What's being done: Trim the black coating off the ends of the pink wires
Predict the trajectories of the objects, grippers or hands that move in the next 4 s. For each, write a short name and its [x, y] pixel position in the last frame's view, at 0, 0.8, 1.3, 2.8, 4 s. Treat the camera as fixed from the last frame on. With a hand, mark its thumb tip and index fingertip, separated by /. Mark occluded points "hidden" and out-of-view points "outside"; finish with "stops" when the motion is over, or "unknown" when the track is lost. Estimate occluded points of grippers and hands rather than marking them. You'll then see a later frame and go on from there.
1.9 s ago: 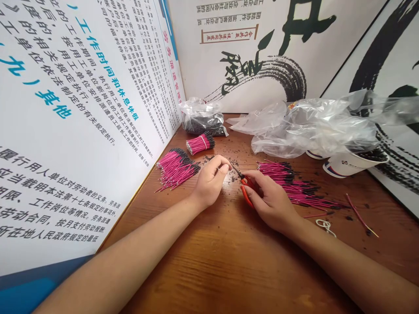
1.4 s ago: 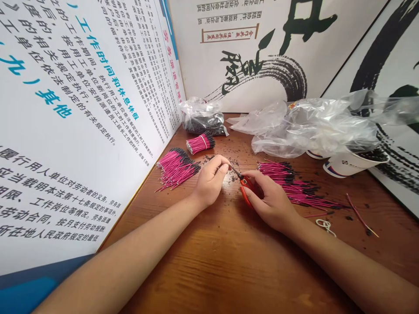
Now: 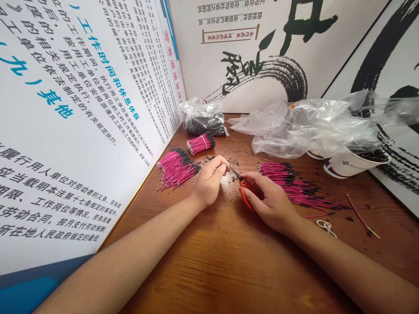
red-handled scissors: [244, 185] [245, 185] [246, 184] [247, 183] [242, 195]
pink wire with black tip: [227, 165] [228, 164] [228, 163] [226, 165] [231, 187]
left hand: [226, 165]/[228, 174] [226, 164]/[227, 172] [226, 163]/[229, 167] [230, 167]/[229, 168] [233, 176]/[228, 182]
right hand: [244, 188]/[240, 181] [244, 187]/[240, 180] [245, 187]/[241, 179] [245, 187]/[241, 179] [240, 192]/[242, 194]

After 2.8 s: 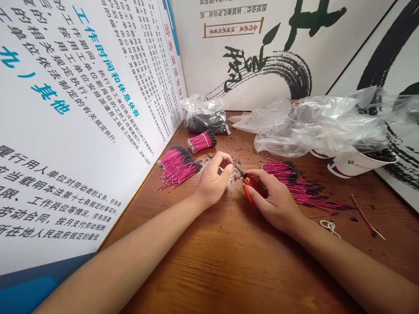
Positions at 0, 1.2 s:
red-handled scissors: [249, 182] [244, 195]
pink wire with black tip: [228, 164] [233, 186]
left hand: [232, 166]/[231, 167] [236, 175]/[230, 182]
right hand: [247, 186]/[243, 178] [242, 192]/[244, 194]

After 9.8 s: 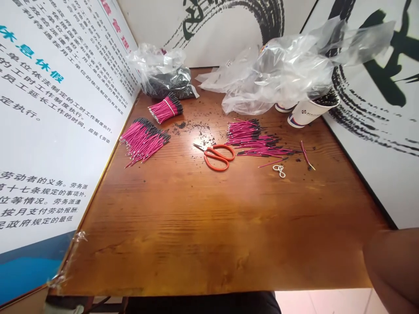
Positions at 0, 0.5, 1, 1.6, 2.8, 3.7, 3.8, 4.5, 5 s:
red-handled scissors: [214, 155] [214, 155] [214, 155] [214, 155] [214, 155] [210, 153] [208, 150] [210, 140] [209, 141]
pink wire with black tip: hidden hidden hidden hidden [222, 151] [182, 137] [175, 135] [184, 125] [183, 125]

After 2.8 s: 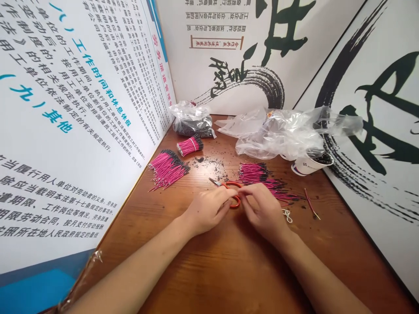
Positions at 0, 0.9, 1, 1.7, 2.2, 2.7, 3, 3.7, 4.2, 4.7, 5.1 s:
red-handled scissors: [227, 190] [224, 189] [222, 186] [226, 178] stops
pink wire with black tip: [238, 191] [204, 173] [199, 171] [207, 164] stops
left hand: [229, 202]/[237, 199] [208, 179]/[209, 176] [204, 176]/[205, 174] [210, 164]/[212, 166] [210, 164]/[212, 166] [210, 164]/[212, 166] stops
right hand: [243, 194]/[239, 194] [230, 192]/[228, 192] [228, 188]/[227, 188] [224, 182]/[227, 179] stops

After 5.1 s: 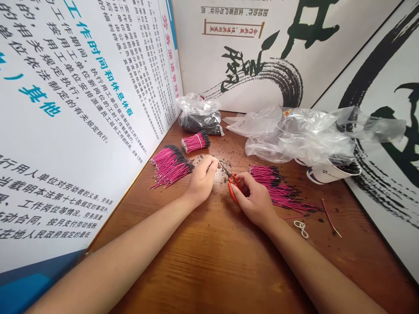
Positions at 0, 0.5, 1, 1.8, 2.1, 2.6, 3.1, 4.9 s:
red-handled scissors: [232, 182] [232, 182] [232, 182] [233, 183] [233, 184] [234, 184] [234, 183] [249, 183]
left hand: [217, 162]/[219, 170] [216, 162]/[218, 171] [218, 162]/[219, 171] [218, 163]/[220, 168] [220, 164]/[220, 169] [221, 165]/[220, 168] [222, 165]/[220, 168] [253, 189]/[252, 190]
right hand: [230, 186]/[233, 185] [230, 185]/[233, 185] [231, 186]/[233, 185] [231, 186]/[233, 186] [230, 186]/[234, 187] [232, 186]/[234, 188] [231, 185]/[234, 188] [248, 189]/[249, 181]

